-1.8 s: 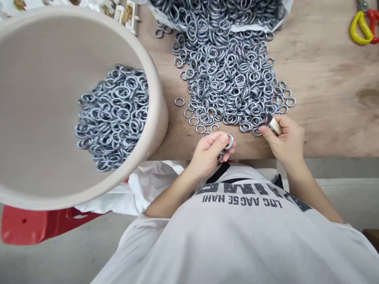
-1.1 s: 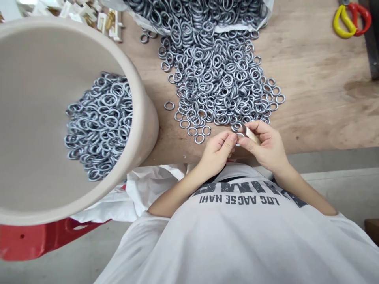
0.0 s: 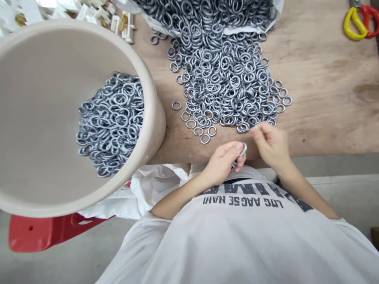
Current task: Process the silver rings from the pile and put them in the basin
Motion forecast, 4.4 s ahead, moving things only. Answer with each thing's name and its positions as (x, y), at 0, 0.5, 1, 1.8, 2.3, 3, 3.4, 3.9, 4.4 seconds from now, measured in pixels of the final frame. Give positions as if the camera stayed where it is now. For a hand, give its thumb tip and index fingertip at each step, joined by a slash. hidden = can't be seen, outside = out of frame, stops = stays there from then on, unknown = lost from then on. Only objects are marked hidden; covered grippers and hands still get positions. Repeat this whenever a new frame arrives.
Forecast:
small blade with cream handle: (258, 131) (273, 130) (254, 132) (246, 148) (262, 129) (270, 132) (258, 135) (252, 136) (247, 144)
handful of silver rings: (235, 163) (229, 150) (230, 152) (230, 156) (233, 164) (234, 142) (232, 158) (235, 159) (231, 159)
silver ring: hidden hidden (235, 135) (238, 139) (243, 154) hidden hidden hidden hidden
silver ring: hidden hidden hidden hidden hidden (252, 138) (243, 142) (242, 142) (240, 139)
left hand: (242, 140)/(238, 155) (237, 137)/(240, 138) (239, 136)/(239, 139) (237, 132)/(234, 146) (241, 144)/(237, 158) (247, 137)/(242, 141) (241, 136)/(241, 146) (244, 138)/(240, 158) (240, 136)/(233, 154)
right hand: (251, 134)/(253, 142) (266, 134)/(270, 129) (239, 138)/(235, 134) (239, 153)/(248, 156) (255, 129)/(258, 136) (256, 132)/(252, 128) (242, 141)/(244, 137) (241, 141)/(239, 136) (243, 147)/(246, 151)

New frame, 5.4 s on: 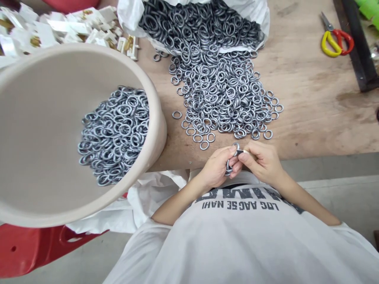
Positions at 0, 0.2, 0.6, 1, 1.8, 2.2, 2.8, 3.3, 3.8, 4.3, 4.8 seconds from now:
small blade with cream handle: (242, 152) (254, 137) (219, 137) (224, 134) (234, 144) (223, 157) (204, 146) (221, 137) (231, 142) (226, 147) (196, 141)
handful of silver rings: (229, 167) (230, 179) (196, 165) (193, 158) (218, 168) (212, 167) (170, 163) (194, 154) (212, 166) (212, 171) (177, 171)
silver ring: (236, 149) (241, 164) hidden hidden hidden hidden hidden hidden hidden hidden hidden
silver ring: hidden hidden hidden (209, 138) (223, 158) (217, 151) hidden hidden hidden hidden hidden
silver ring: hidden hidden hidden hidden hidden hidden hidden (208, 145) (217, 149) (219, 154) (181, 161)
left hand: (238, 146)/(231, 164) (242, 156)/(232, 174) (202, 154)/(206, 149) (201, 147)/(203, 149) (221, 146)/(224, 156) (214, 143)/(219, 154) (168, 147)/(177, 146) (202, 148)/(204, 149) (217, 143)/(218, 156) (220, 150)/(220, 163) (179, 155)/(185, 153)
right hand: (239, 153)/(245, 161) (245, 139)/(247, 148) (214, 141)/(213, 140) (210, 140)/(212, 142) (221, 153)/(224, 148) (219, 164)/(227, 165) (203, 152)/(201, 142) (208, 139)/(215, 146) (224, 147)/(224, 146) (223, 148)/(232, 156) (199, 142)/(200, 139)

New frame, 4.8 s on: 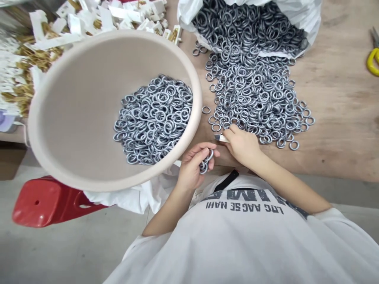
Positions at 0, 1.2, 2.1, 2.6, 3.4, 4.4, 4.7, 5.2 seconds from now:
small blade with cream handle: (221, 138) (271, 143) (249, 154) (229, 130) (263, 144) (258, 155) (265, 141) (233, 128)
handful of silver rings: (205, 163) (250, 162) (240, 165) (215, 164) (241, 152) (246, 166) (249, 177) (212, 160)
silver ring: hidden (254, 149) (246, 148) (218, 152) hidden hidden hidden hidden
silver ring: hidden hidden hidden hidden (253, 147) (251, 148) (257, 165) hidden
left hand: (209, 149)/(213, 148) (256, 142)/(253, 155) (246, 145)/(245, 158) (217, 146)/(222, 148) (254, 149)/(253, 138) (252, 145)/(249, 156) (257, 155)/(253, 167) (215, 147)/(218, 148)
right hand: (225, 139)/(224, 137) (262, 146)/(258, 144) (248, 154)/(253, 161) (220, 135)/(221, 130) (253, 141)/(253, 145) (254, 160)/(258, 165) (259, 145)/(262, 154) (233, 133)/(234, 127)

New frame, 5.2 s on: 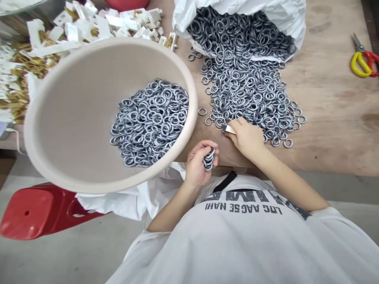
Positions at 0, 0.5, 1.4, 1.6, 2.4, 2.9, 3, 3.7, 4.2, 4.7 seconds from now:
small blade with cream handle: (229, 129) (245, 143) (263, 147) (262, 143) (249, 152) (249, 141) (238, 141) (258, 136) (264, 141) (261, 142)
handful of silver rings: (208, 159) (229, 159) (242, 166) (239, 163) (239, 165) (227, 162) (220, 161) (222, 158) (241, 157) (236, 149)
silver ring: hidden (235, 141) (250, 151) (244, 149) (243, 150) (231, 149) (224, 148) hidden hidden hidden
silver ring: hidden hidden hidden hidden hidden hidden hidden (243, 138) (252, 146) (247, 147)
left hand: (212, 146)/(215, 147) (234, 142)/(235, 144) (248, 145)/(247, 155) (244, 143)/(243, 155) (246, 147)/(245, 159) (229, 143)/(231, 153) (223, 142)/(226, 149) (227, 142)/(226, 146) (253, 145)/(247, 148) (250, 146)/(246, 146)
right hand: (229, 133)/(230, 128) (238, 143)/(235, 142) (250, 154)/(247, 148) (251, 148)/(247, 146) (245, 152)/(254, 159) (240, 144)/(241, 141) (233, 145)/(233, 138) (248, 135)/(246, 136) (254, 142)/(251, 142) (250, 143)/(252, 139)

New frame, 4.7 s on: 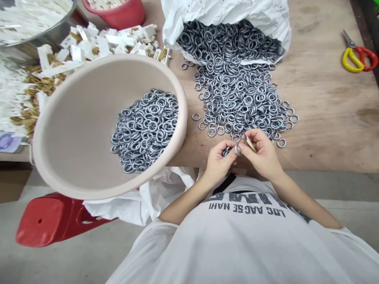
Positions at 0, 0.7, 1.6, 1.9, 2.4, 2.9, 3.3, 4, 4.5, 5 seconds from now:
small blade with cream handle: (250, 144) (243, 150) (247, 149) (248, 149) (247, 149) (245, 149) (244, 150) stops
right hand: (240, 145)/(242, 141) (233, 153)/(237, 148) (238, 151)/(237, 149) (239, 150)/(238, 148) (239, 151)/(237, 148) (238, 152)/(237, 149) (237, 153)/(236, 148) (236, 154)/(236, 149) stops

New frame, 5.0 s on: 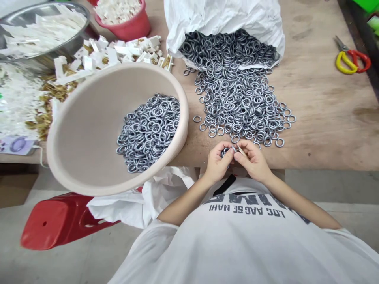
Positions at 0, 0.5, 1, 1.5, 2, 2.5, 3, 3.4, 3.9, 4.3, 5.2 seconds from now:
small blade with cream handle: (240, 150) (241, 151) (251, 145) (248, 147) (243, 145) (239, 150) (238, 151) (238, 151) (257, 136) (250, 147) (251, 150)
handful of silver rings: (224, 153) (225, 154) (225, 153) (225, 154) (230, 162) (228, 158) (228, 158) (227, 159) (228, 162) (227, 162) (230, 163)
left hand: (234, 149)/(234, 151) (235, 149)/(234, 151) (234, 147)/(234, 150) (235, 147)/(237, 151) (235, 146)/(236, 153) (231, 140)/(232, 150) (231, 140)/(232, 150) (232, 141)/(232, 151) (236, 150)/(234, 159) (234, 146)/(235, 151) (237, 147)/(237, 154)
right hand: (235, 155)/(235, 150) (235, 155)/(235, 150) (242, 148)/(241, 144) (234, 154)/(237, 148) (233, 151)/(234, 145) (235, 155)/(240, 155) (233, 155)/(240, 156) (234, 156)/(239, 157) (248, 139)/(250, 143) (238, 150)/(241, 149) (238, 156)/(238, 149)

